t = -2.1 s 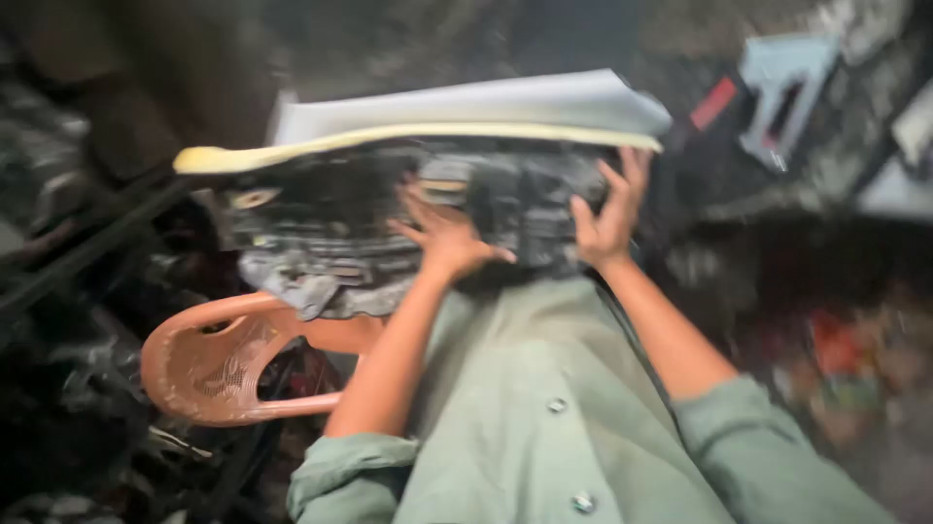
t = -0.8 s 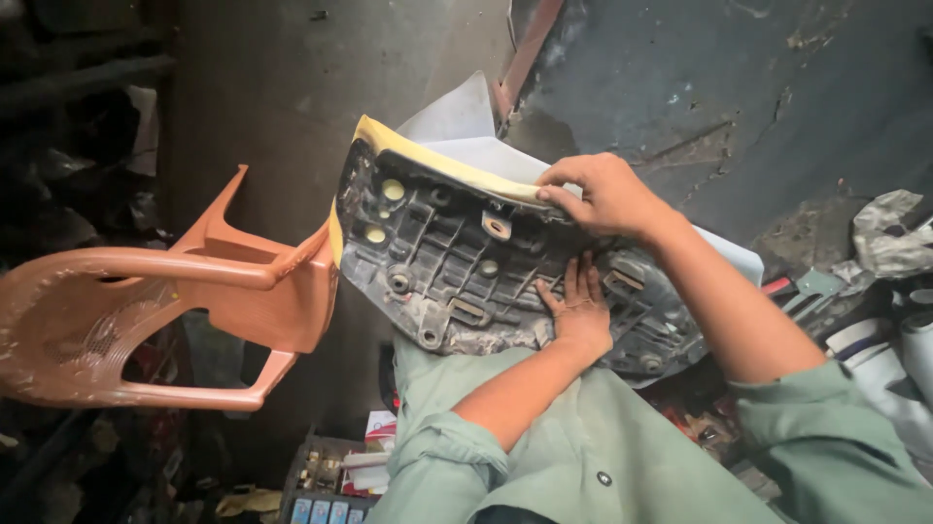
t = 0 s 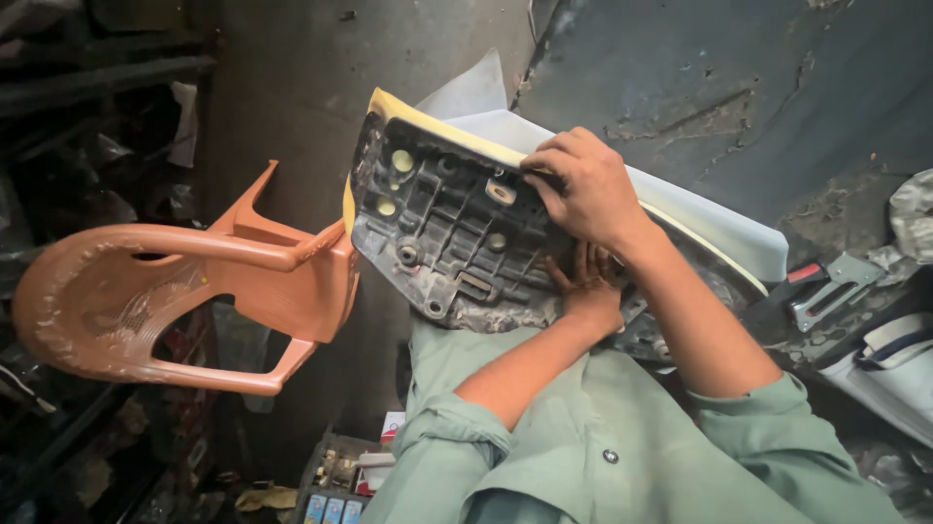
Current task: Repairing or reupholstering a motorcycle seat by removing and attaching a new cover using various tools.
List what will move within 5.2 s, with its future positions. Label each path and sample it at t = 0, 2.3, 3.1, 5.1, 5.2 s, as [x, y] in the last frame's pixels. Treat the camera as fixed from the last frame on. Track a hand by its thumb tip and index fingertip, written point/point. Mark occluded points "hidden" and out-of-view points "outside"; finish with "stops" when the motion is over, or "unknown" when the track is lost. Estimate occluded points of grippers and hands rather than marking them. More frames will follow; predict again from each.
motorcycle seat with black base and yellow foam: [539, 240] [567, 210] [557, 188] [594, 193] [591, 191]
grey vinyl seat cover: [656, 201] [670, 146] [691, 148] [692, 124] [657, 109]
metal pliers: hidden hidden [584, 214] [923, 54] [923, 54]
left hand: [619, 325]/[603, 248] [650, 300]/[612, 198] [639, 252]/[619, 208] [674, 285]/[639, 190] [675, 282]/[641, 187]

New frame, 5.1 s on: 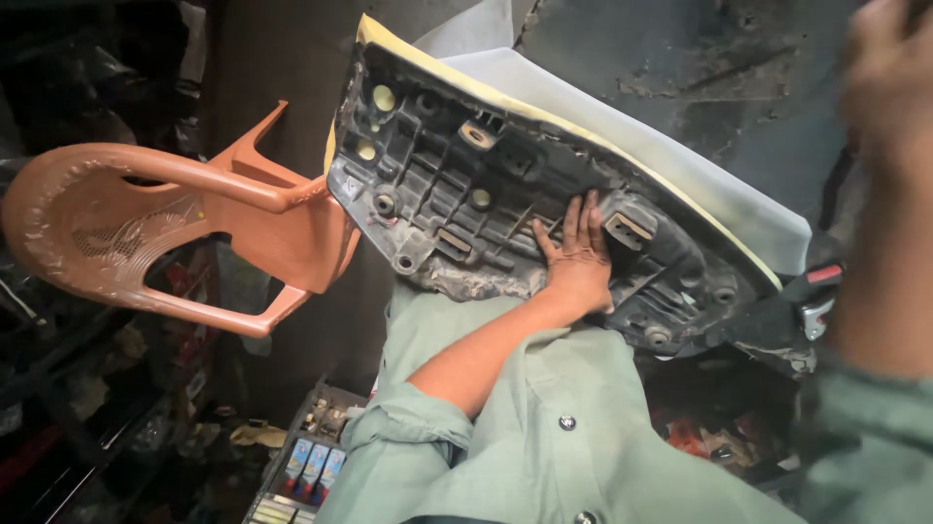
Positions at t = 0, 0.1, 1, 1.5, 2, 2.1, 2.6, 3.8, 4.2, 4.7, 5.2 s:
motorcycle seat with black base and yellow foam: [539, 204] [536, 201] [530, 192] [533, 189] [529, 201] [528, 203] [532, 197] [523, 183] [523, 191] [533, 193] [544, 176]
grey vinyl seat cover: [641, 138] [607, 119] [642, 130] [644, 119] [617, 114] [608, 108] [634, 117] [625, 114] [638, 131] [661, 148] [675, 138]
metal pliers: [840, 182] [840, 182] [840, 182] [840, 182] [840, 182] [840, 182] [840, 182] [840, 182] [840, 182] [842, 141] [520, 234]
black-handled screwdriver: hidden hidden [542, 126] [540, 104] [536, 112] [533, 109] [537, 112] hidden [759, 71] stops
left hand: [615, 305]/[583, 204] [616, 302]/[585, 202] [622, 264]/[610, 205] [602, 291]/[600, 213] [605, 293]/[590, 210] [605, 296]/[584, 210] [615, 277]/[588, 206] [607, 280]/[577, 184] [604, 285]/[566, 182] [606, 290]/[580, 179] [587, 216]/[591, 179]
right hand: [827, 52]/[831, 54] [707, 110]/[708, 89] [542, 155]/[558, 132] [545, 142]/[558, 130] [561, 140]/[566, 122] [553, 148]/[560, 129] [557, 143]/[568, 124] [844, 31]/[840, 28] [795, 185]/[849, 160] [827, 165]/[837, 144] [578, 262]/[539, 216]

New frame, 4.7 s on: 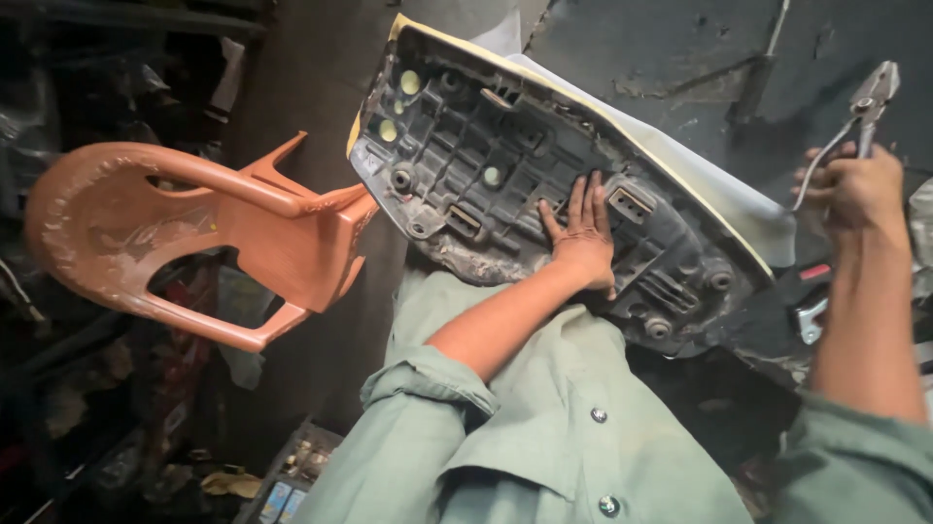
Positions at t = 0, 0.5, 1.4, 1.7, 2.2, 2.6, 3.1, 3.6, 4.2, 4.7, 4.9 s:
motorcycle seat with black base and yellow foam: [542, 196] [553, 184] [559, 173] [557, 179] [549, 188] [548, 186] [565, 195] [564, 195] [579, 178] [538, 155] [541, 137]
grey vinyl seat cover: [671, 153] [683, 147] [697, 133] [696, 144] [700, 156] [712, 165] [723, 167] [721, 178] [751, 158] [702, 153] [709, 124]
metal pliers: [857, 128] [549, 181] [553, 148] [543, 217] outside outside outside outside hidden hidden hidden
left hand: [615, 296]/[590, 184] [594, 225]/[600, 186] [642, 238]/[638, 185] [631, 246]/[624, 188] [629, 292]/[593, 178] [617, 291]/[584, 172] [619, 284]/[578, 171] [622, 286]/[585, 173] [651, 251]/[620, 160] [675, 226]/[655, 168] [669, 221]/[644, 162]
right hand: [836, 175]/[845, 154] [589, 258]/[551, 213] [593, 202]/[595, 196] [616, 254]/[622, 223] [914, 235]/outside [884, 217]/[896, 207] [725, 293]/[756, 279] [666, 281]/[699, 260] [629, 282]/[671, 231] [478, 152]/[597, 128] [486, 147]/[611, 124]

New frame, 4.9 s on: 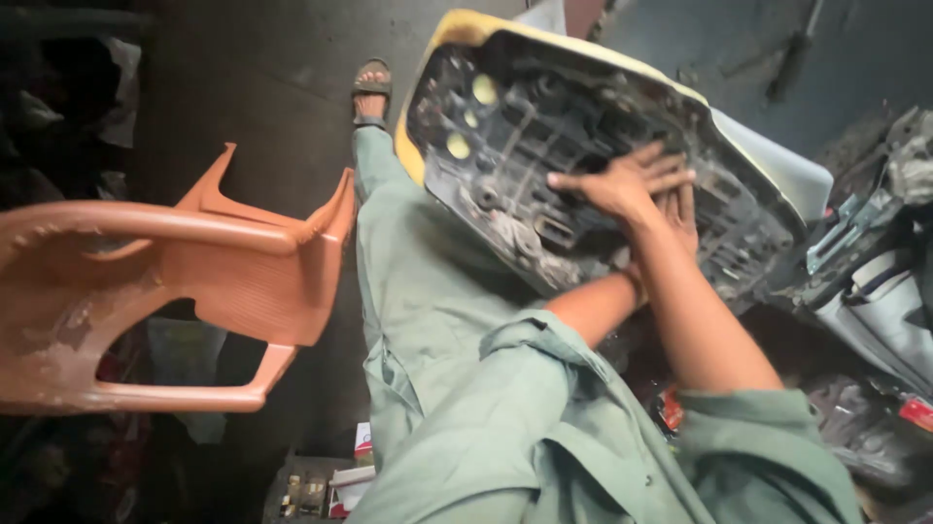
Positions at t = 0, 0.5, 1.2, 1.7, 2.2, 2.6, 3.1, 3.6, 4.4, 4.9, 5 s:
motorcycle seat with black base and yellow foam: [598, 167] [595, 172] [574, 145] [577, 146] [575, 139] [611, 155] [605, 154] [627, 164] [746, 196] [695, 177] [683, 170]
grey vinyl seat cover: [765, 153] [643, 90] [612, 55] [622, 57] [627, 51] [671, 71] [679, 68] [725, 101] [793, 142] [740, 131] [721, 110]
left hand: [726, 235]/[699, 185] [519, 294]/[539, 294] [446, 75]/[466, 84] [449, 60]/[473, 82] [516, 91]/outside [514, 106]/outside [524, 105]/[465, 12] [705, 241]/[767, 178] [705, 269]/[746, 198] [697, 267]/[742, 203] [695, 266]/[742, 201]
right hand: [552, 184]/[664, 151] [575, 200]/[663, 187] [591, 190]/[685, 171] [591, 186]/[671, 176] [556, 180]/[660, 159] [545, 178]/[658, 149] [544, 170]/[647, 136] [603, 181]/[653, 145] [763, 268]/[776, 265] [745, 244]/[747, 250] [741, 243]/[742, 249]

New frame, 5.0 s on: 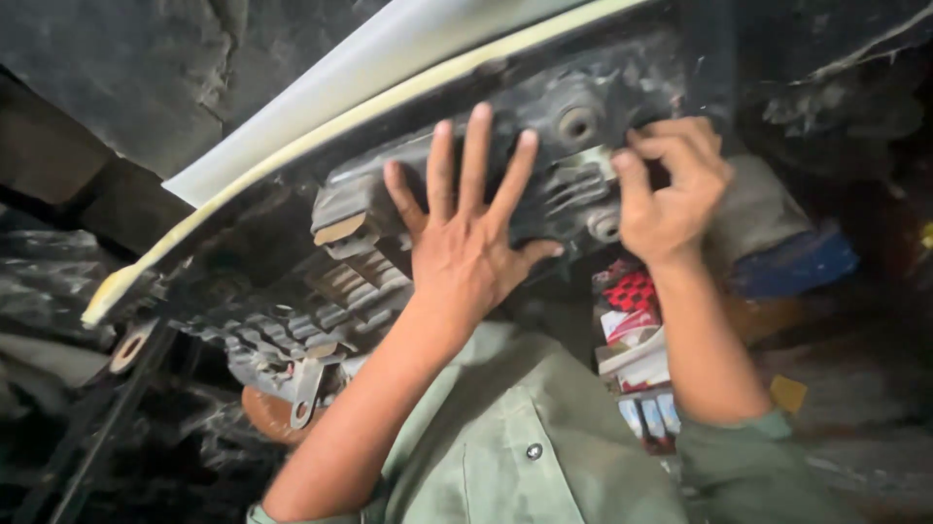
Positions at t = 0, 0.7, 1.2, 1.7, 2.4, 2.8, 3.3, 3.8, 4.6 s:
motorcycle seat with black base and yellow foam: [408, 204] [409, 254] [409, 297] [383, 258] [406, 255] [378, 247] [405, 245] [401, 233] [399, 131]
grey vinyl seat cover: [379, 65] [325, 150] [459, 112] [405, 97] [416, 74] [357, 55] [300, 86] [310, 68] hidden
left hand: [556, 260]/[532, 139] [558, 279]/[500, 161] [547, 322]/[541, 181] [546, 289]/[568, 150] [538, 279]/[561, 148] [390, 321]/[357, 233] [388, 328]/[388, 246] [387, 305]/[401, 230] [447, 283]/[473, 237]
right hand: [621, 153]/[636, 153] [613, 135]/[611, 143] [526, 201]/[564, 129] [569, 173]/[590, 147] [507, 206]/[529, 118] [484, 138]/[559, 41] [500, 177]/[581, 111] [530, 136]/[628, 75] [461, 239]/[435, 196]

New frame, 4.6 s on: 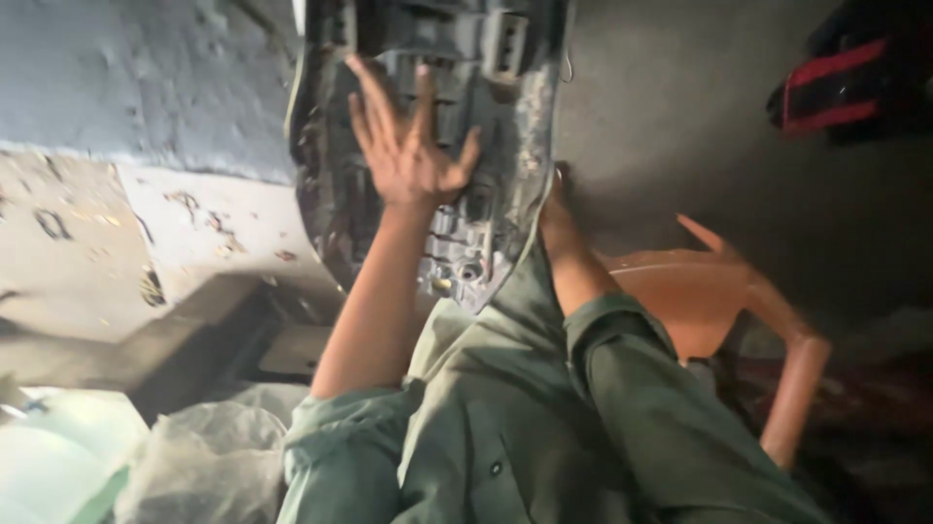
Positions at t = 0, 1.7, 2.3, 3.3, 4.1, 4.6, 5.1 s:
motorcycle seat with black base and yellow foam: [430, 109] outside [454, 58] [312, 142] outside [311, 43] [338, 82]
grey vinyl seat cover: hidden hidden outside [47, 285] outside [276, 26] [309, 69]
left hand: [478, 127]/[425, 60] outside outside outside [443, 214]/[438, 207] [451, 166]/[437, 140] [467, 175]/[452, 165]
right hand: [566, 174]/[530, 168] [492, 119]/[474, 101] [547, 241]/[531, 217] [304, 391]/[216, 372] [456, 99]/[420, 91] [489, 80]/[473, 84] [498, 126]/[500, 118]

